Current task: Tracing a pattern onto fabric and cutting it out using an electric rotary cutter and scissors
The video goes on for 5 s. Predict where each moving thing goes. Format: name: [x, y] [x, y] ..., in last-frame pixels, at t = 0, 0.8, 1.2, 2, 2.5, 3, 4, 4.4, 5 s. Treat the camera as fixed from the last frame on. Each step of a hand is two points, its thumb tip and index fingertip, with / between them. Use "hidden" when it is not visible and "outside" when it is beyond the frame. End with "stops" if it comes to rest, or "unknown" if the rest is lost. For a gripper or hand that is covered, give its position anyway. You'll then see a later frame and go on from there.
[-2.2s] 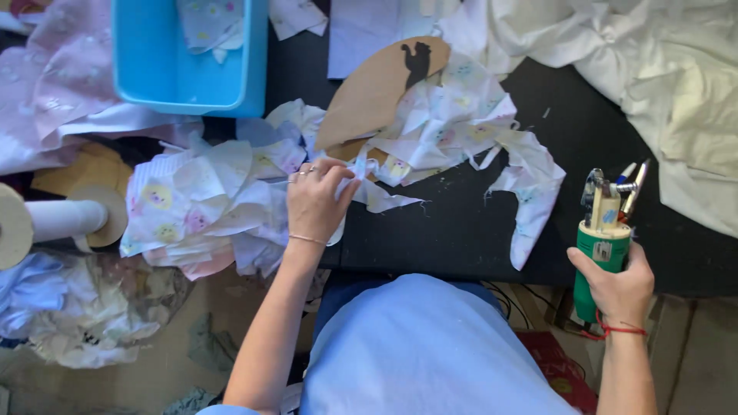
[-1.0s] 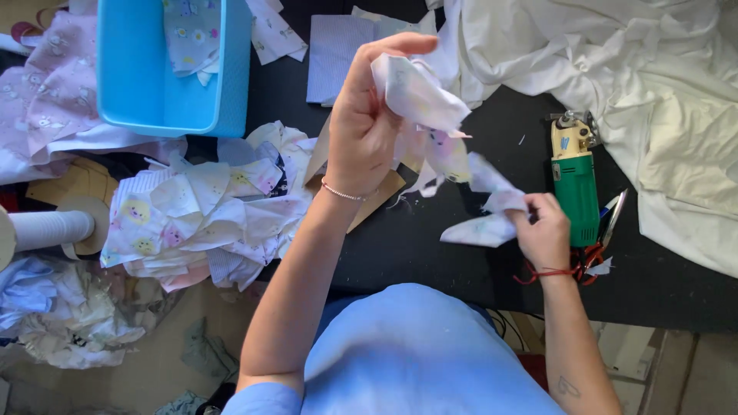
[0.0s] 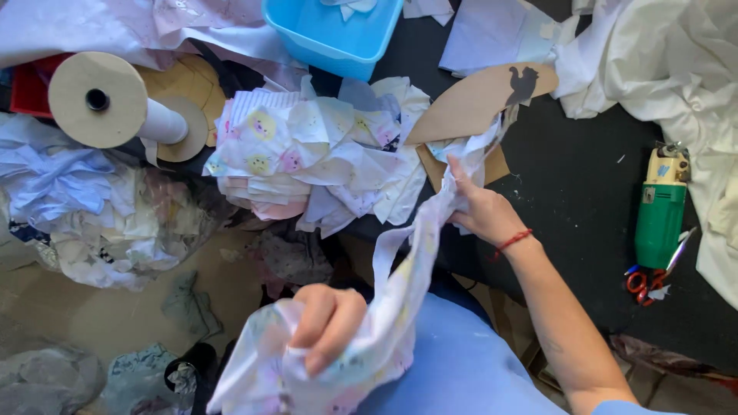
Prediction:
white pastel-print fabric scrap: [386, 305] [295, 276] [177, 218] [62, 154] [42, 163] stops
light blue printed fabric: hidden hidden hidden hidden hidden [292, 248] [292, 248] [290, 248] [331, 327]
left hand: [298, 353]/[299, 350] [188, 261]/[157, 234] [28, 217]/outside [59, 187]/[5, 162] [175, 257]/[153, 249] outside [314, 371]/[315, 366] [319, 336]/[320, 331] [333, 343]/[347, 346]
right hand: [450, 221]/[448, 157] [233, 271]/[186, 250] [171, 281]/[144, 225] [329, 248]/[325, 227] [392, 236]/[383, 221] [380, 314]/[371, 315] [332, 292]/[333, 289] [294, 250]/[290, 251] [311, 348]/[316, 348]

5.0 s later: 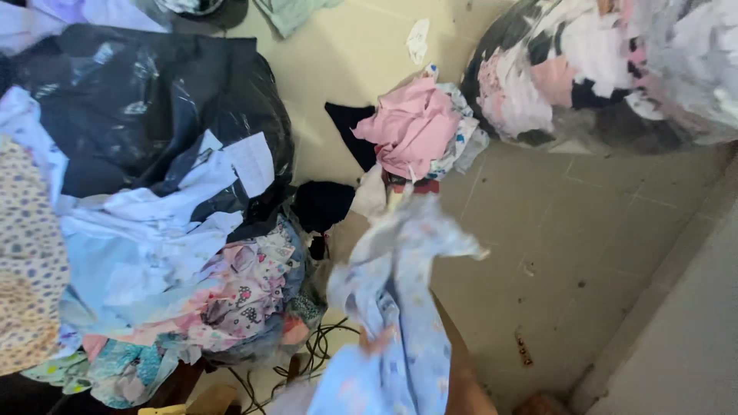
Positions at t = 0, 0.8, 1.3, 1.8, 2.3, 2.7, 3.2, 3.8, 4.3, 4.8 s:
light blue printed fabric: [398, 305] [12, 307] [129, 277] [129, 277] [129, 277] [129, 277] [129, 277] [129, 277] hidden hidden
pink fabric piece: [409, 124] [409, 124] [409, 124] [394, 118] [335, 143] stops
white fabric with blue whale print: [464, 129] [464, 129] [464, 129] [464, 129] [443, 131] [462, 177] outside outside outside outside
left hand: [402, 349]/[367, 334] [157, 359]/[83, 352] unknown
right hand: [447, 381]/[448, 386] [429, 349]/[423, 331] [438, 191]/[440, 184] [390, 171]/[389, 161] [446, 165]/[451, 158] [502, 252]/[508, 250] outside unknown

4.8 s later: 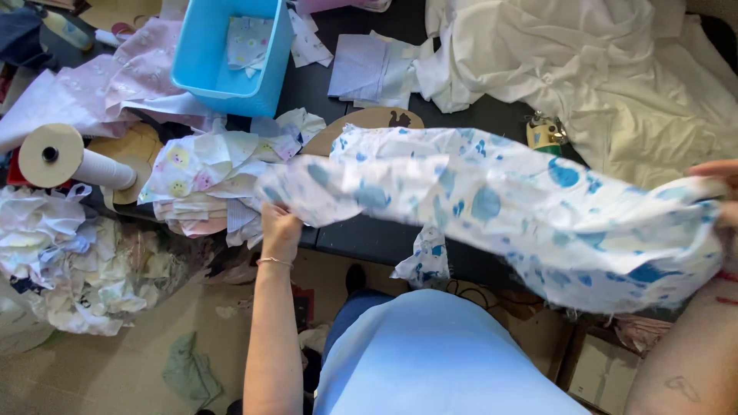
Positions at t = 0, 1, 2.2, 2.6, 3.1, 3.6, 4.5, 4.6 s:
white fabric with blue whale print: [484, 207] [446, 203] [457, 173] [433, 160] [431, 171] stops
left hand: [301, 191]/[292, 179] [341, 258]/[330, 254] [222, 77]/[240, 55] [299, 168]/[293, 174] [318, 197]/[310, 198] [337, 220]/[332, 221] [340, 219]/[330, 229] [337, 220]/[331, 222]

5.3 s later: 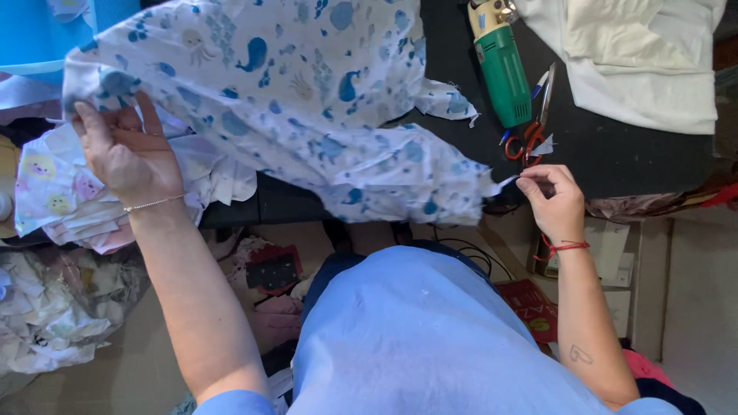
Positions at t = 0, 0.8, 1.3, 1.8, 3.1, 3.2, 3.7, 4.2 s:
white fabric with blue whale print: [300, 98] [297, 115] [300, 112] [304, 124] [298, 113] [295, 110] [298, 101] [293, 98]
left hand: [90, 104]/[103, 114] [290, 140]/[276, 142] [300, 217]/[317, 205] [299, 209]/[317, 214] [290, 134]/[283, 121] [292, 119]/[275, 108] [272, 114]/[266, 118] [381, 179]/[365, 136]
right hand: [518, 178]/[525, 176] [406, 169]/[407, 161] [428, 210]/[430, 197] [439, 213]/[430, 214] [440, 189]/[440, 154] [431, 179]/[428, 167] [472, 132]/[486, 124] [399, 191]/[408, 156]

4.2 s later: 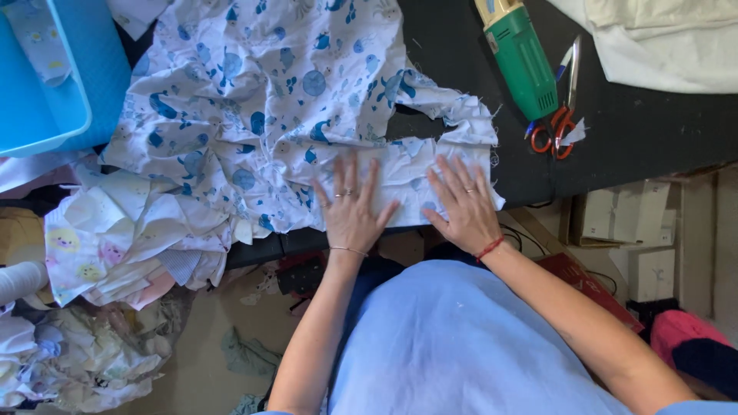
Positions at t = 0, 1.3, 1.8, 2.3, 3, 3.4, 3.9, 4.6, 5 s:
white fabric with blue whale print: [294, 121] [327, 109] [315, 105] [350, 100] [351, 122] [351, 122] [346, 126] stops
curved cardboard pattern template: hidden hidden hidden [224, 115] [193, 97] [531, 230] [392, 189] [382, 184] [394, 187]
blue and white pen: [559, 74] hidden [572, 110] [419, 183] [507, 178] [478, 193] [456, 205] [441, 192] [489, 193]
left hand: [399, 196]/[376, 155] [197, 179]/[176, 168] [203, 145]/[175, 133] [356, 170]/[345, 131] [146, 154]/[140, 130] [437, 221]/[444, 212] [324, 181]/[330, 173] [412, 209]/[407, 178] [419, 210]/[409, 175]

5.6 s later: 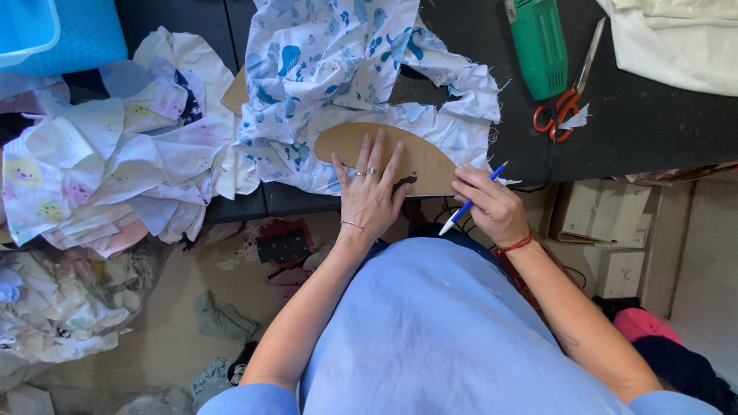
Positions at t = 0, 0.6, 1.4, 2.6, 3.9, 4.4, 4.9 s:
white fabric with blue whale print: [352, 86] [352, 86] [342, 95] [327, 97] [317, 65] [320, 77] [325, 73]
curved cardboard pattern template: [392, 154] [388, 157] [384, 152] [374, 158] [368, 126] [370, 133] [372, 132]
blue and white pen: [473, 201] [467, 201] [468, 197] [379, 176] [438, 143] [436, 162] [437, 164]
left hand: [407, 184]/[403, 144] [382, 167]/[366, 129] [264, 182]/[277, 161] [278, 168]/[260, 139] [359, 142]/[368, 123] [328, 159]/[314, 127] [333, 156]/[339, 136]
right hand: [453, 194]/[451, 182] [456, 190]/[446, 185] [447, 195]/[447, 181] [357, 188]/[349, 164] [414, 137]/[420, 113] [414, 162]/[415, 142] [414, 165]/[412, 143]

